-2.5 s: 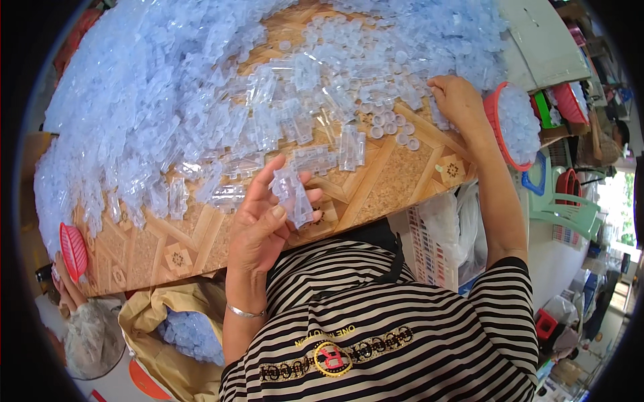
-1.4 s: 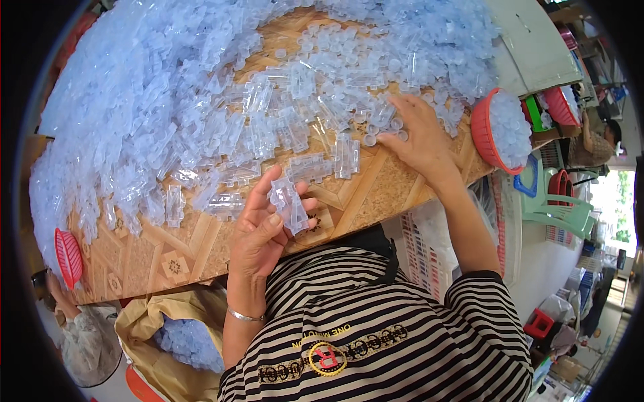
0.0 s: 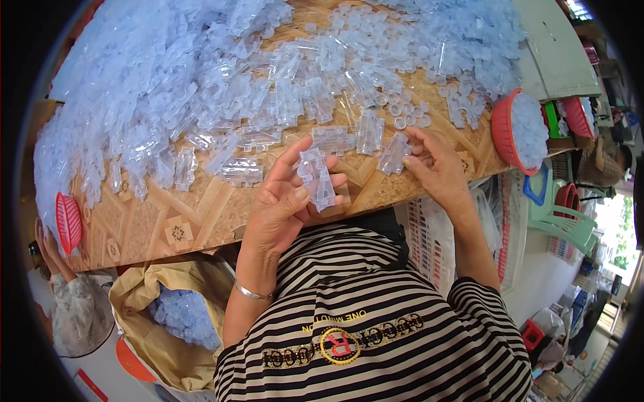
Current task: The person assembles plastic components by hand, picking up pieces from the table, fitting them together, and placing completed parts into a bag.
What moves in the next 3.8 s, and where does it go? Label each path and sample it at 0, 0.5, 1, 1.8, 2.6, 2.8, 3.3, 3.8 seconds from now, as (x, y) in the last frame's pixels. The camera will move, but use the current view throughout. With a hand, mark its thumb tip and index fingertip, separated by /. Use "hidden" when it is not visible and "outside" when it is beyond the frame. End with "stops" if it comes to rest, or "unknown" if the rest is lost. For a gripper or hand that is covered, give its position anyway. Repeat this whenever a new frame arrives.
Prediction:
clear plastic casing half: (456, 111) (456, 111) (451, 105) (442, 122) (329, 180) (328, 179) (325, 181) (324, 183)
right hand: (409, 160)/(411, 130) (413, 156)/(422, 124) (455, 122)/(460, 105) (445, 140)/(452, 101) (348, 213)/(323, 142) (348, 212)/(322, 143) (345, 214)/(322, 152) (344, 214)/(319, 155)

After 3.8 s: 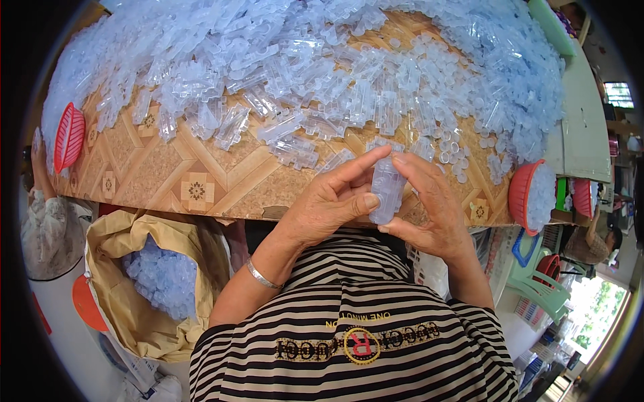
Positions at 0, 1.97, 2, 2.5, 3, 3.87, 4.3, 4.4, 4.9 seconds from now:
clear plastic casing half: (386, 190) (381, 202) (382, 202) (372, 196) (373, 189) (384, 200) (387, 205) (387, 206) (325, 196)
clear plastic casing half: (389, 190) (386, 200) (387, 201) (375, 196) (375, 189) (387, 201) (390, 205) (390, 206) (329, 197)
small round plastic cap: hidden hidden hidden (442, 135) (413, 172) hidden hidden hidden hidden
left hand: (380, 200)/(387, 148) (383, 219)/(375, 145) (381, 220)/(377, 147) (370, 208)/(377, 179) (373, 203)/(372, 174) (373, 216)/(380, 188) (376, 222)/(381, 200) (375, 223)/(383, 200) (318, 212)/(316, 178)
right hand: (387, 224)/(395, 164) (384, 210)/(383, 176) (384, 212)/(383, 178) (441, 142)/(442, 130) (416, 176)/(413, 162) (391, 204)/(364, 177) (390, 207)/(368, 183) (390, 208)/(367, 185) (410, 163)/(406, 136)

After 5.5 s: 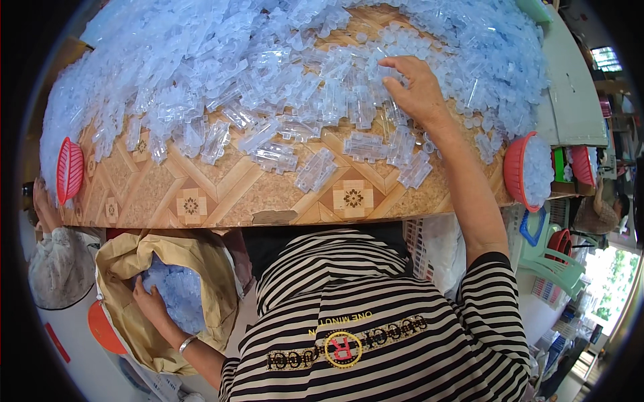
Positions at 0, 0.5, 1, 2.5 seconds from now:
clear plastic casing half: hidden hidden (372, 124) (342, 165)
left hand: (150, 283)/(136, 274) (201, 201)/(194, 176) (352, 123)/(356, 108) (327, 155)/(343, 129)
right hand: (390, 78)/(388, 62) (405, 75)/(401, 59) (400, 123)/(387, 111) (469, 159)/(477, 147)

